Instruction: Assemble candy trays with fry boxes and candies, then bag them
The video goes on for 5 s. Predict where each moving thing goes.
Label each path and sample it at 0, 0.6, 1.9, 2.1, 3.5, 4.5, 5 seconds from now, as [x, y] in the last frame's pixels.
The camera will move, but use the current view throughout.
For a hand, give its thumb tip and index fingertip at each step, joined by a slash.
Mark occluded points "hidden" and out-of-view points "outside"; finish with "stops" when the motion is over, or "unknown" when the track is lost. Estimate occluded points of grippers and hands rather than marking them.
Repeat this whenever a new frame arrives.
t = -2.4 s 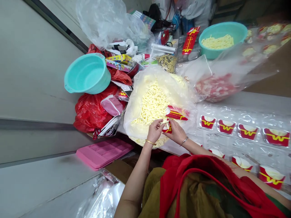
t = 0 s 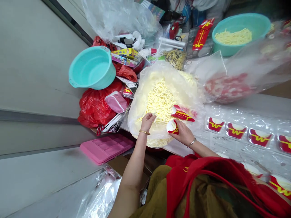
red paper fry box with yellow W: [173, 127] [174, 125] [175, 128] [176, 129] [177, 124] [179, 122] [183, 128]
left hand: [156, 116]/[153, 117] [171, 123]/[169, 122] [173, 127]/[173, 129] [173, 128]/[175, 130] [164, 118]/[163, 118] [164, 116]/[162, 118] [182, 131]/[183, 129]
right hand: [170, 133]/[174, 120] [169, 131]/[173, 117] [173, 132]/[172, 122] [173, 132]/[172, 122] [175, 130]/[179, 117] [175, 129]/[178, 117] [179, 130]/[179, 119]

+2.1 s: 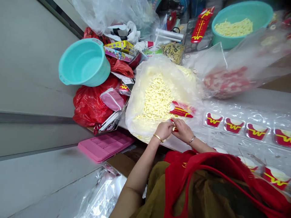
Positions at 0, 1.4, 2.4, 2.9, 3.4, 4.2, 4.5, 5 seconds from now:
red paper fry box with yellow W: [174, 127] [176, 121] [177, 120] [182, 126] [216, 131] outside outside outside
left hand: [171, 125]/[173, 127] [162, 115]/[161, 116] [163, 113]/[160, 116] [181, 128]/[182, 126] [205, 135]/[208, 130] outside outside outside
right hand: [172, 130]/[171, 119] [173, 127]/[177, 115] [173, 127]/[177, 114] [178, 128]/[178, 116] [200, 132]/[203, 121] outside outside unknown

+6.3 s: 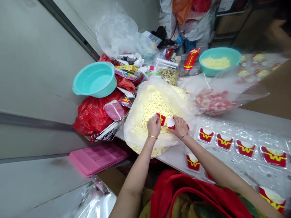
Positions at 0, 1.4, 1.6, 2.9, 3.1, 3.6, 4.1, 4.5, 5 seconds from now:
red paper fry box with yellow W: [161, 119] [163, 131] [165, 134] [168, 132] [163, 131] [167, 135] [172, 133] [170, 132] [172, 134]
left hand: [161, 121]/[162, 122] [160, 127]/[157, 129] [162, 131]/[161, 131] [155, 124]/[153, 125] [159, 125]/[156, 124] [165, 133]/[165, 135] [163, 126]/[160, 129] [160, 126]/[159, 128] [168, 131]/[168, 134]
right hand: [169, 128]/[173, 116] [161, 136]/[165, 123] [164, 137]/[164, 126] [166, 137]/[169, 125] [161, 136]/[165, 124] [165, 138]/[165, 127] [169, 137]/[173, 126] [167, 136]/[171, 125] [168, 137]/[170, 127]

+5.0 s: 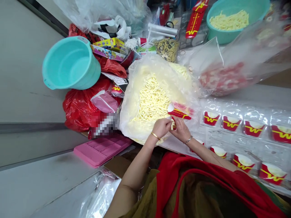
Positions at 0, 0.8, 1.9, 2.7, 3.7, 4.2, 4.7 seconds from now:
red paper fry box with yellow W: [173, 124] [171, 119] [174, 130] outside outside hidden hidden
left hand: [169, 121]/[169, 124] [162, 115]/[160, 117] [174, 129]/[170, 124] outside outside outside [176, 110]/[175, 109]
right hand: [169, 127]/[171, 116] [168, 124]/[173, 112] [171, 134]/[171, 122] outside outside unknown

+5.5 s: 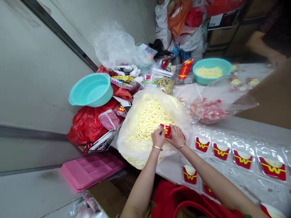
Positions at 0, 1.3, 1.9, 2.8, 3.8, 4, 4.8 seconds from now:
red paper fry box with yellow W: [165, 131] [163, 138] [162, 139] [163, 144] [165, 142] [166, 141] [162, 138]
left hand: [164, 132]/[165, 134] [151, 131]/[150, 133] [157, 136]/[157, 137] [161, 140]/[161, 141] [151, 131]/[152, 128] [150, 130]/[150, 129] [160, 140]/[159, 136]
right hand: [168, 136]/[170, 125] [161, 143]/[165, 130] [162, 143]/[164, 131] [161, 150]/[163, 137] [163, 148]/[167, 135] [163, 147]/[167, 134] [160, 144]/[163, 131]

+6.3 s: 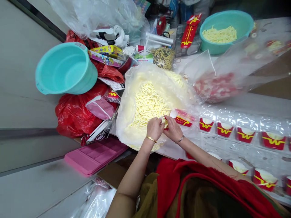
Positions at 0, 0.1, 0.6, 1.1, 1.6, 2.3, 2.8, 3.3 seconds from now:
red paper fry box with yellow W: [165, 123] [166, 123] [167, 127] [168, 135] [172, 135] [171, 131] [171, 127] [182, 128]
left hand: [163, 123]/[162, 126] [164, 123]/[163, 127] [165, 132]/[164, 125] [167, 134]/[168, 131] [175, 141]/[175, 141] [153, 118]/[153, 117] [175, 132]/[175, 129] [187, 136]/[192, 135]
right hand: [163, 128]/[163, 116] [164, 128]/[165, 116] [164, 131]/[167, 118] [166, 137]/[165, 126] [171, 138]/[170, 128] [168, 136]/[173, 122] [172, 132]/[171, 121] [184, 134]/[183, 124]

